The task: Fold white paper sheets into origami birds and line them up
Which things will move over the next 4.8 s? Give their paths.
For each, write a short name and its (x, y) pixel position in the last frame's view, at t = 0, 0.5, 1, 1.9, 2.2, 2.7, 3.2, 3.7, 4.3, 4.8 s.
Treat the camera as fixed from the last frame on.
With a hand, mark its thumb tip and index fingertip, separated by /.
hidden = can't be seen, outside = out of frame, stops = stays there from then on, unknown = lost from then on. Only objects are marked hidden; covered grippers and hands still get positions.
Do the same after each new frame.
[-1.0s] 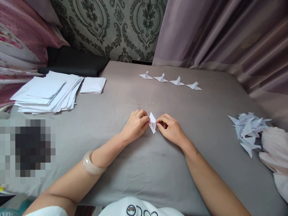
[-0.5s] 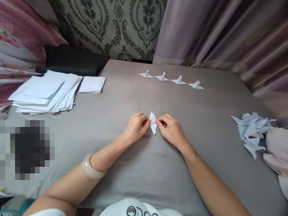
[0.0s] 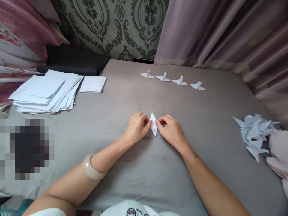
partly folded white paper bird: (153, 124) (153, 124) (153, 124) (154, 123) (154, 124) (154, 124) (153, 124) (155, 124) (152, 122) (147, 122)
left hand: (150, 121)/(148, 125) (150, 121)/(148, 124) (150, 121)/(148, 124) (149, 129)/(151, 127) (145, 128)/(149, 129) (147, 128)/(152, 125) (146, 130)/(154, 127) (150, 125)/(153, 121) (148, 117)/(149, 119) (145, 115)/(144, 115)
right hand: (157, 121)/(158, 124) (157, 121)/(157, 124) (157, 121)/(157, 124) (162, 123)/(155, 121) (162, 127)/(153, 124) (161, 129)/(152, 124) (161, 130)/(152, 125) (162, 127)/(154, 121) (158, 124)/(154, 124) (158, 120)/(156, 119)

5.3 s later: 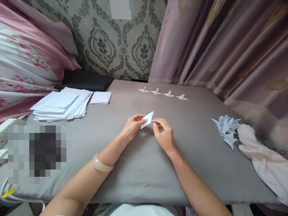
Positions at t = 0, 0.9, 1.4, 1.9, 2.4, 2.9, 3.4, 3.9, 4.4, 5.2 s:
partly folded white paper bird: (148, 120) (147, 129) (148, 131) (149, 130) (145, 132) (146, 132) (144, 130) (153, 122) stops
left hand: (149, 120)/(146, 117) (155, 124)/(153, 125) (156, 127)/(154, 128) (156, 127)/(153, 129) (154, 128)/(152, 129) (154, 126)/(150, 129) (149, 120)/(150, 125) (145, 113)/(150, 123) (156, 124)/(153, 121) (153, 124)/(153, 123)
right hand: (153, 124)/(151, 123) (159, 125)/(155, 123) (157, 126)/(157, 123) (157, 124)/(157, 126) (157, 123)/(154, 128) (156, 125)/(154, 126) (151, 131)/(147, 130) (158, 125)/(156, 125) (158, 125)/(155, 124) (156, 127)/(156, 122)

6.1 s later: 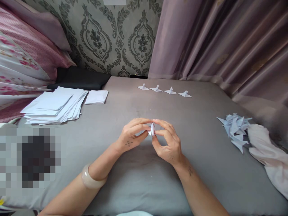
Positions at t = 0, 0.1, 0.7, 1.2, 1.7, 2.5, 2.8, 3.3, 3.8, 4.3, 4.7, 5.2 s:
left hand: (147, 131)/(152, 131) (147, 130)/(152, 131) (152, 131)/(151, 129) (153, 128)/(150, 124) (153, 129)/(152, 128) (153, 128)/(146, 133) (151, 128)/(145, 132) (149, 126)/(145, 129) (150, 125)/(148, 126) (150, 123)/(151, 124) (155, 129)/(154, 126) (156, 130)/(156, 130)
right hand: (156, 136)/(154, 136) (156, 136)/(154, 137) (157, 133)/(159, 132) (154, 128)/(160, 121) (154, 129)/(159, 121) (152, 127)/(156, 125) (150, 129)/(153, 127) (146, 133)/(145, 137) (146, 133)/(147, 136) (149, 133)/(148, 133) (155, 128)/(155, 128) (156, 129)/(157, 129)

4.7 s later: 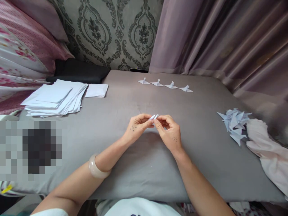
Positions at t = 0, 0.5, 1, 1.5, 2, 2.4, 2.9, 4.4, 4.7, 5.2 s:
partly folded white paper bird: (153, 119) (153, 124) (153, 125) (154, 125) (148, 123) stops
left hand: (156, 121)/(155, 119) (157, 123)/(157, 123) (158, 124)/(157, 124) (157, 123)/(158, 124) (151, 118)/(151, 120) (147, 120)/(147, 117) (143, 124)/(149, 124) (145, 120)/(144, 124) stops
right hand: (156, 121)/(156, 121) (157, 121)/(158, 122) (157, 121)/(161, 116) (157, 121)/(155, 121) (155, 119)/(154, 117) (152, 122)/(152, 121) (153, 125)/(150, 124) (153, 121)/(152, 124) stops

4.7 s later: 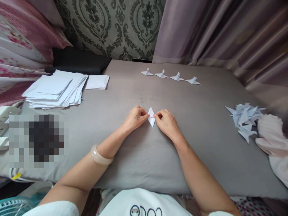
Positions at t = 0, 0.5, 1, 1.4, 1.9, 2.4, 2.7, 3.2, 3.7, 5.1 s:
left hand: (148, 115)/(146, 118) (148, 116)/(146, 118) (148, 118)/(153, 118) (144, 121)/(152, 119) (142, 120)/(150, 117) (155, 120)/(151, 119) (153, 120)/(150, 118) (152, 112)/(147, 112) (146, 120)/(152, 119) (152, 116)/(152, 118)
right hand: (156, 115)/(155, 118) (155, 116)/(155, 118) (157, 118)/(151, 116) (158, 121)/(151, 118) (159, 121)/(152, 120) (161, 121)/(154, 118) (159, 121)/(150, 118) (156, 115)/(160, 112) (159, 117)/(156, 117) (159, 117)/(159, 120)

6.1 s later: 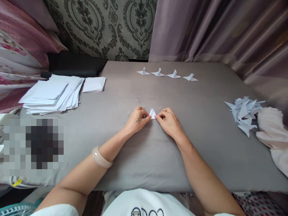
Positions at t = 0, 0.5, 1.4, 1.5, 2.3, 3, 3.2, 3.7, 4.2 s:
partly folded white paper bird: (153, 115) (152, 114) (152, 115) (152, 115) (152, 116) (153, 114) (153, 113) (148, 109) (146, 108)
left hand: (150, 117)/(149, 119) (150, 118)/(149, 119) (149, 124)/(153, 121) (148, 125)/(153, 120) (149, 124)/(154, 120) (151, 122)/(155, 118) (152, 121)/(155, 119) (146, 113)/(149, 105) (139, 110)/(145, 103)
right hand: (156, 116)/(157, 120) (156, 116)/(157, 120) (156, 120)/(150, 118) (157, 122)/(150, 119) (159, 123)/(152, 119) (160, 125)/(151, 120) (159, 125)/(151, 120) (150, 113)/(150, 108) (151, 113)/(145, 112)

